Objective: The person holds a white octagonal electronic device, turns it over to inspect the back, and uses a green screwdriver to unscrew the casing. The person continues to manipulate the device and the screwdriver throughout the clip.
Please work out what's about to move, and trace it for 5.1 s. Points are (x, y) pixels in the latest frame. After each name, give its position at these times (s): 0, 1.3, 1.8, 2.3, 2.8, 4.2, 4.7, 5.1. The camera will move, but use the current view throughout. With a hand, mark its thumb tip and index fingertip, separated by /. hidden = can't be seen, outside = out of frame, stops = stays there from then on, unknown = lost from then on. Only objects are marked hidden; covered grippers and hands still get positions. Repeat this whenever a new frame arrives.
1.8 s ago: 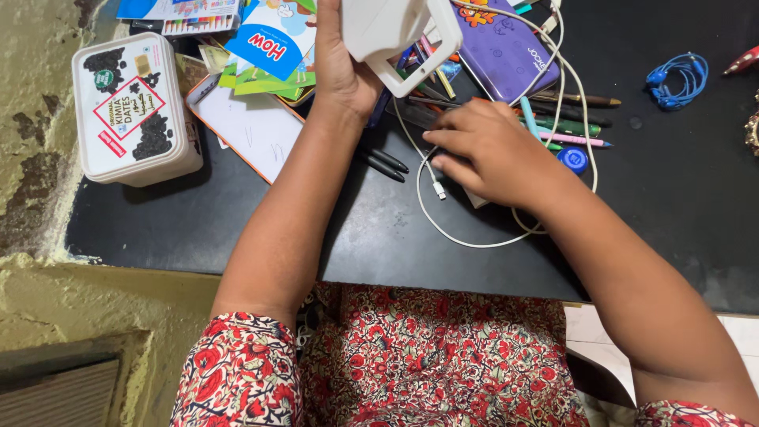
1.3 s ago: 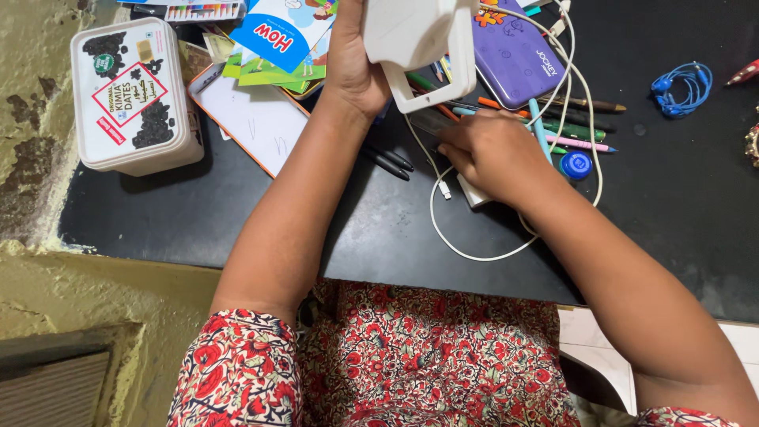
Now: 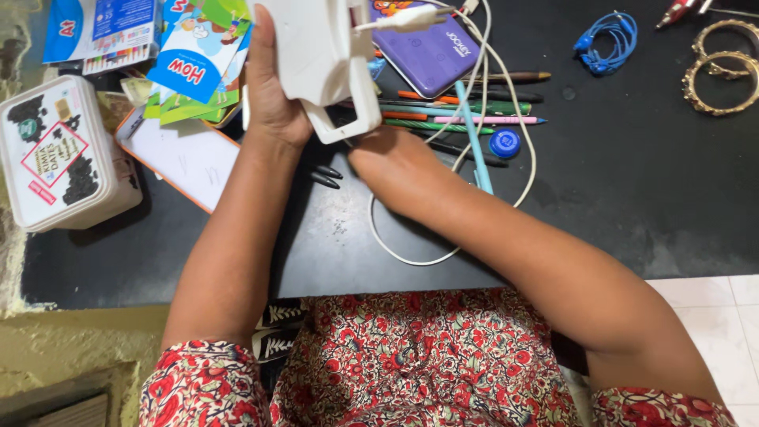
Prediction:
white octagonal extension reel with handle: (318, 50) (376, 133) (389, 127) (391, 161) stops
left hand: (256, 19)/(316, 2) (357, 111)/(374, 85) (394, 110)/(391, 73) (390, 141)/(403, 117) (387, 139)/(399, 120) (386, 138)/(394, 117) stops
right hand: (371, 160)/(370, 158) (428, 87)/(434, 78) (426, 54)/(434, 48) (415, 104)/(415, 95) (414, 109)/(411, 98) (422, 114)/(411, 105) (423, 114)/(406, 102) (430, 116)/(411, 105)

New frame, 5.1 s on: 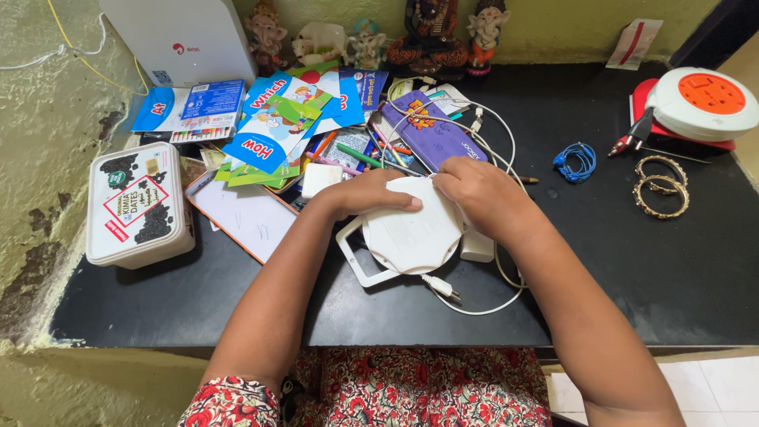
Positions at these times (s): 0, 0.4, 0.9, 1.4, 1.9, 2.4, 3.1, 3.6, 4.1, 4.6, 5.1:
right hand: (452, 193)/(439, 183) (448, 193)/(437, 184) (439, 192)/(438, 183) (443, 193)/(441, 185) (443, 193)/(439, 185) (440, 193)/(439, 185) (441, 185)/(442, 179) (441, 193)/(439, 186) (434, 191)/(441, 188) stops

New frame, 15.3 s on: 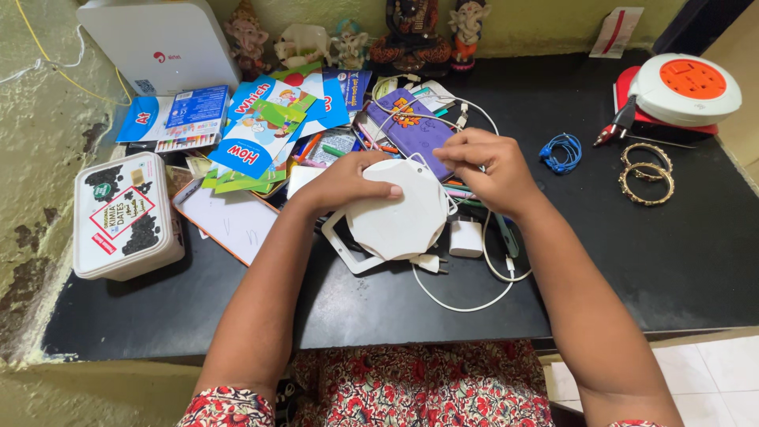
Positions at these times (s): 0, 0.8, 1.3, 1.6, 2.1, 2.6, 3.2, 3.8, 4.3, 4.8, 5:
white octagonal extension reel with handle: (396, 210) (389, 204) (387, 198) stops
left hand: (397, 195)/(401, 176) (389, 186)/(391, 172) (386, 181)/(389, 167) (385, 177)/(384, 163) (382, 177)/(375, 167) stops
right hand: (450, 166)/(436, 153) (457, 184)/(446, 180) (452, 199)/(439, 196) (439, 208)/(430, 205) (438, 202)/(430, 198) (434, 204)/(429, 200) (434, 203)/(433, 197) stops

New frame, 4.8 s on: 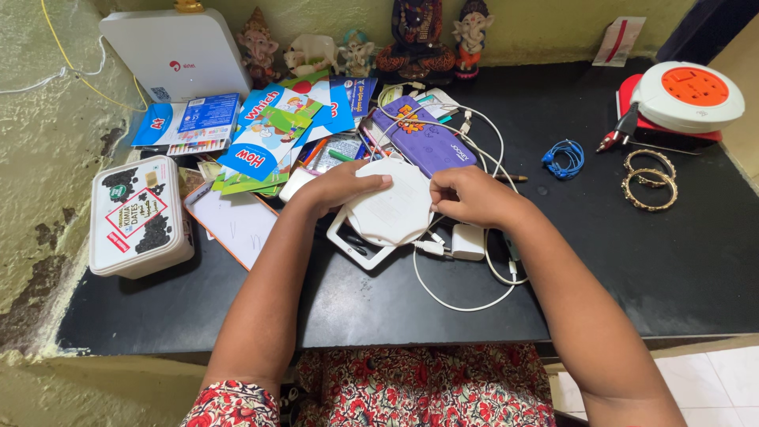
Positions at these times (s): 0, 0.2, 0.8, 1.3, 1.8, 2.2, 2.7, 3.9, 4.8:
white octagonal extension reel with handle: (389, 203) (389, 203) (388, 202) (388, 202) (393, 205) (366, 154) (295, 127) (311, 116) (285, 121)
left hand: (389, 182)/(378, 173) (389, 182)/(379, 173) (389, 182)/(377, 172) (389, 182)/(379, 173) (390, 186)/(381, 173) (348, 135)/(357, 129) (254, 112)/(265, 114) (283, 112)/(289, 97) (252, 114)/(254, 103)
right hand: (439, 207)/(440, 202) (439, 206)/(440, 201) (440, 206)/(440, 201) (439, 205)/(439, 201) (483, 164)/(491, 157) (535, 140)/(541, 139) (450, 182)/(445, 173) (576, 130)/(578, 129) (597, 122)/(589, 109)

